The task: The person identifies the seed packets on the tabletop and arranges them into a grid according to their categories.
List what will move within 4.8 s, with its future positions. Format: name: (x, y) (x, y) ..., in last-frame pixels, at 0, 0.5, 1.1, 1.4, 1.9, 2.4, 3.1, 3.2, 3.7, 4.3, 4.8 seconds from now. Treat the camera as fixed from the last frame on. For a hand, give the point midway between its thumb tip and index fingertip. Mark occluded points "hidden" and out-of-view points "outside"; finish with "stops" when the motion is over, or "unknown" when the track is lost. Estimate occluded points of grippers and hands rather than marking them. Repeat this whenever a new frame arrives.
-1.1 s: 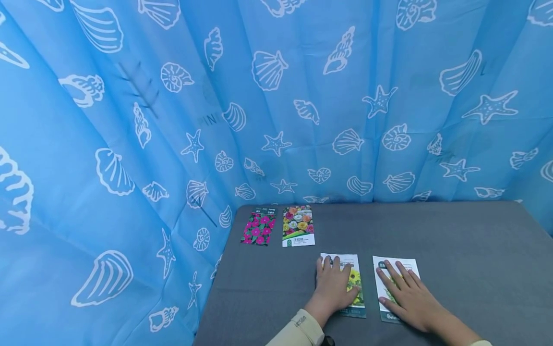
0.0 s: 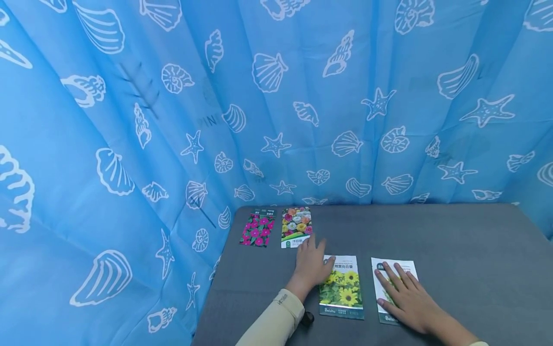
left hand: (335, 247) (322, 235) (312, 229) stops

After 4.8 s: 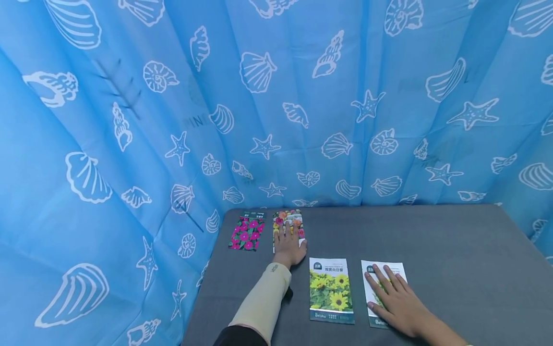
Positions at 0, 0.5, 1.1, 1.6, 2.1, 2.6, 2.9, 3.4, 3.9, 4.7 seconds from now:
multicolored flower seed packet: (289, 231) hidden hidden (296, 230) (302, 230) (307, 230) (310, 229) (315, 229) hidden hidden

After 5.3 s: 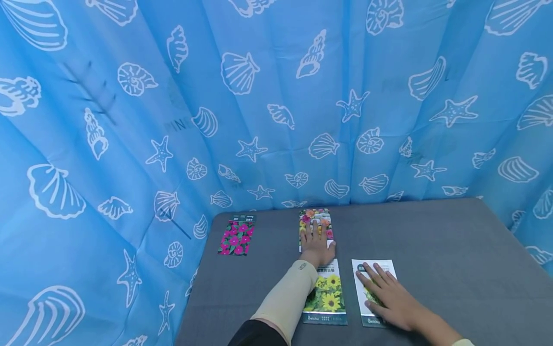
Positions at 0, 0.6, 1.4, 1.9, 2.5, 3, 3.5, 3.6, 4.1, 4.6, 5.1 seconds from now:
right hand: (364, 285) (366, 292) (368, 294) stops

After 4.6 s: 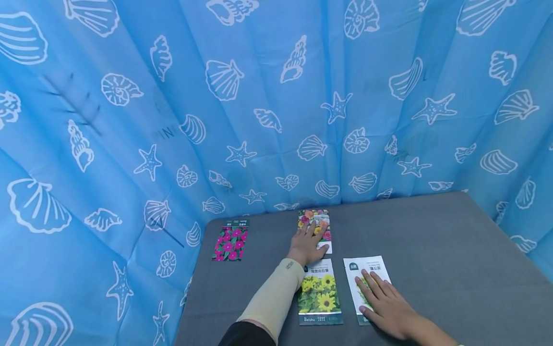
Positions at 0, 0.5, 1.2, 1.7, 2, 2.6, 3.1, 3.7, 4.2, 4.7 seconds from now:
multicolored flower seed packet: (314, 232) (318, 231) (327, 231) (334, 231) (336, 231) (336, 231) (337, 231) (341, 231) (345, 230) (349, 228)
left hand: (333, 234) (337, 234) (346, 234) (352, 234) (352, 233) (350, 236) (352, 236) (357, 237) (361, 235) (365, 234)

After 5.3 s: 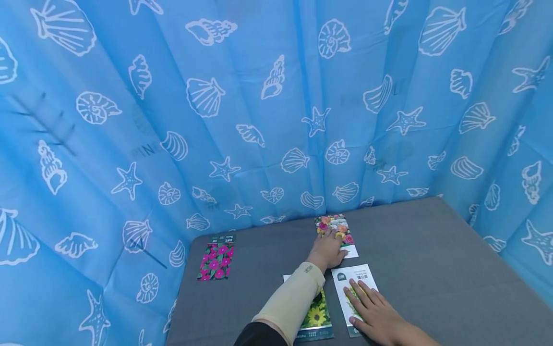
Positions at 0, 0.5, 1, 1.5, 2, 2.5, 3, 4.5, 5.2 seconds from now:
left hand: (351, 244) (352, 242) (344, 240) (329, 243) (316, 245) (308, 249) (299, 250) (284, 254) (283, 256)

